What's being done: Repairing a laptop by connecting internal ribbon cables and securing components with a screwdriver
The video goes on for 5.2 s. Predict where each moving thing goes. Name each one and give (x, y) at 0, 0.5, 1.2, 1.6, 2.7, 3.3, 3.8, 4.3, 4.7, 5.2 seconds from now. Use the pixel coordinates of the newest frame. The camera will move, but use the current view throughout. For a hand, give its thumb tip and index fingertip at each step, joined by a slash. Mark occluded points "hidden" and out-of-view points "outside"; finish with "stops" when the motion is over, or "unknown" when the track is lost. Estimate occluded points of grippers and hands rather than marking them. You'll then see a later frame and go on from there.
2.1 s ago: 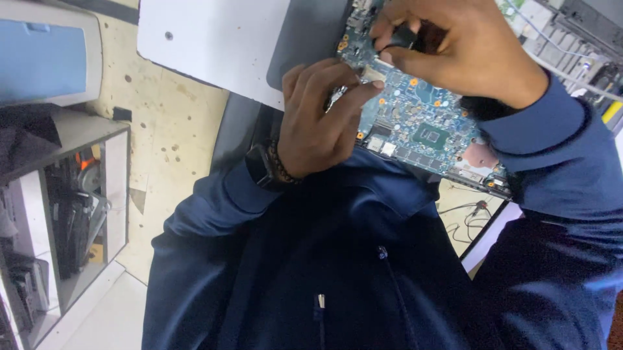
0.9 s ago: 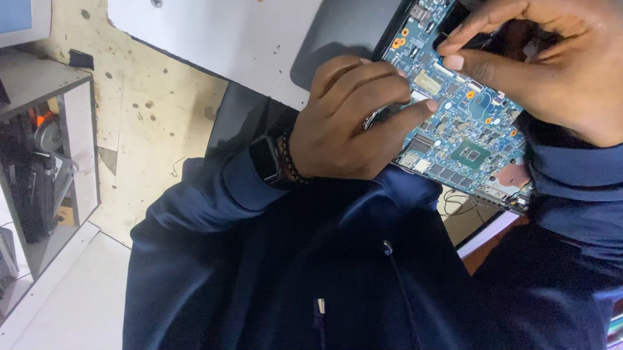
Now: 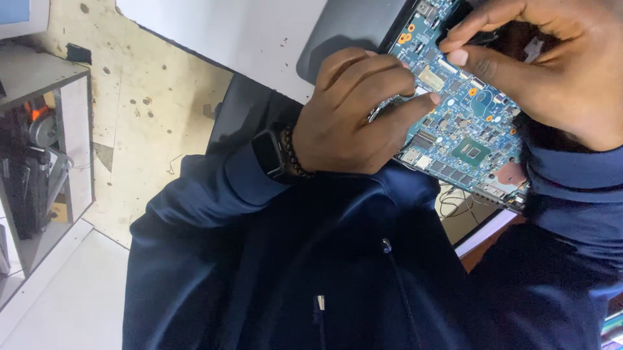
left hand: (410, 103)/(434, 100) (402, 106)/(431, 99) (404, 106)/(429, 100) (401, 106)/(430, 101) (401, 106)/(430, 97) (399, 106)/(430, 99) (403, 105)/(428, 100) (400, 105)/(427, 99) (403, 108)/(428, 100) (397, 103)/(428, 99)
right hand: (444, 49)/(453, 36) (441, 39)/(452, 34) (442, 39)/(469, 33) (444, 37)/(458, 34) (443, 40)/(467, 32) (441, 44)/(466, 34) (441, 46)/(456, 43) (442, 51)/(451, 41) (441, 47)/(447, 43) (437, 48)/(452, 39)

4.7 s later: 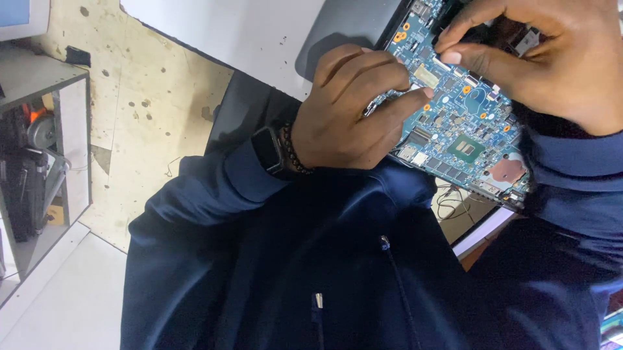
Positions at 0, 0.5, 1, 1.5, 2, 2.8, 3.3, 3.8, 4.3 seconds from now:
black ribbon cable with blue tab: (469, 36) (469, 37) (463, 42) (462, 41) (464, 42) (458, 41) (456, 39) (456, 42) (459, 43)
left hand: (400, 104)/(425, 95) (395, 99)/(425, 95) (392, 101)/(425, 91) (397, 103)/(424, 93) (402, 100)/(429, 90) (400, 104)/(428, 91) (409, 94)/(432, 77) (409, 90)/(430, 63) (411, 91)/(430, 63)
right hand: (437, 45)/(443, 42) (432, 47)/(447, 37) (448, 55)/(447, 28) (444, 53)/(473, 18) (438, 63)/(473, 22) (453, 41)/(465, 45) (455, 43)/(461, 43) (450, 46)/(461, 45) (450, 43)/(462, 49)

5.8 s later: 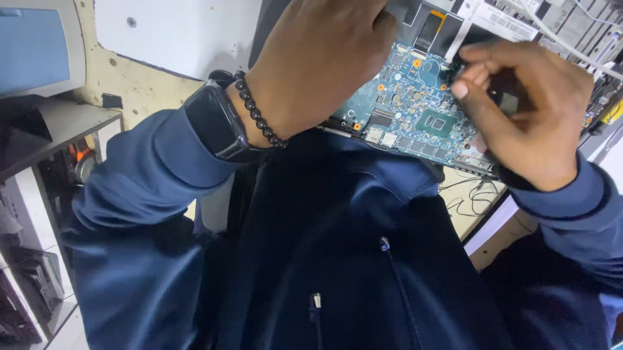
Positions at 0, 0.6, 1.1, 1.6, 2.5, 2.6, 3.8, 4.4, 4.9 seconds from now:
left hand: (362, 20)/(358, 48) (373, 20)/(374, 43) (360, 8)/(368, 47) (360, 31)/(370, 36) (387, 18)/(408, 8) (396, 25)/(404, 6) (304, 21)/(323, 2) (307, 122)/(287, 109) (293, 115)/(259, 148)
right hand: (454, 74)/(468, 58) (451, 88)/(464, 72) (451, 86)/(465, 70) (451, 90)/(461, 74) (500, 138)/(520, 119) (512, 139)/(529, 124) (440, 168)/(470, 132) (396, 159)/(420, 136) (356, 144)/(359, 138)

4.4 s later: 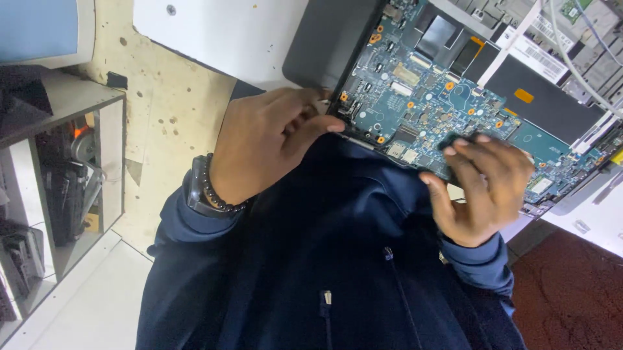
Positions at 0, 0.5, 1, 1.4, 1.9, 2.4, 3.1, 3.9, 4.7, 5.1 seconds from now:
left hand: (342, 129)/(322, 113) (328, 120)/(285, 148) (342, 121)/(349, 145) (345, 121)/(354, 143) (336, 115)/(344, 149) (338, 116)/(342, 152) (332, 118)/(316, 121) (346, 76)/(361, 43) (342, 83)/(354, 61) (341, 95)/(351, 75)
right hand: (422, 175)/(448, 155) (384, 156)/(388, 150) (387, 152)/(397, 162) (373, 148)/(378, 140) (377, 161)/(364, 137) (375, 147)/(362, 125) (355, 149)/(360, 138) (367, 143)/(363, 134) (353, 142)/(342, 126) (350, 137)/(342, 124)

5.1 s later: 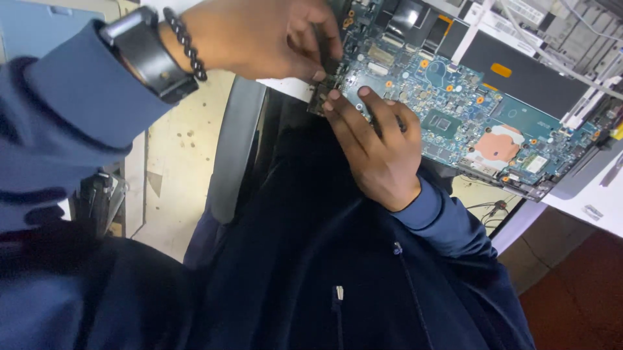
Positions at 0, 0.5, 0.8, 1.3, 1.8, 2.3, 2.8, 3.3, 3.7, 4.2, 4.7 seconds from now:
left hand: (326, 78)/(336, 61) (319, 82)/(332, 62) (321, 81)/(307, 55) (322, 78)/(315, 55) (313, 60)/(328, 53) (343, 131)/(351, 116) (354, 117)/(346, 118) (349, 124)/(342, 80) (345, 142)/(333, 91) (448, 184)/(476, 169) (498, 192)/(510, 177)
right hand: (337, 118)/(329, 106) (336, 113)/(331, 89) (331, 122)/(334, 88) (335, 121)/(333, 86) (365, 146)/(367, 92) (468, 143)/(483, 132) (457, 133)/(467, 136) (462, 137)/(469, 136) (392, 194)/(402, 178) (401, 229)/(390, 215) (552, 208)/(555, 215)

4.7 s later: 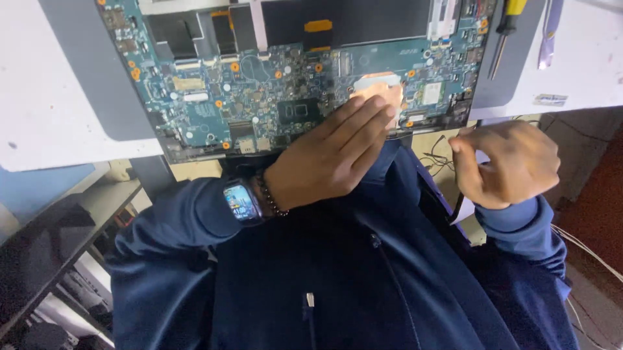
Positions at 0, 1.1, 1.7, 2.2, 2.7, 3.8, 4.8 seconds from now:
yellow and black screwdriver: (510, 16) outside (325, 219) (139, 126) (132, 135) (113, 200) (115, 169)
left hand: (383, 148)/(391, 124) (340, 177)/(349, 164) (141, 161)/(124, 157) (145, 162)/(160, 190) (151, 161)/(151, 190) (138, 161)/(159, 195) (92, 179)/(72, 202)
right hand: (458, 132)/(467, 137) (506, 4)/outside (300, 246)/(293, 229) (120, 137)/(126, 141) (105, 149)/(126, 139) (77, 223)/(102, 196) (127, 160)/(126, 142)

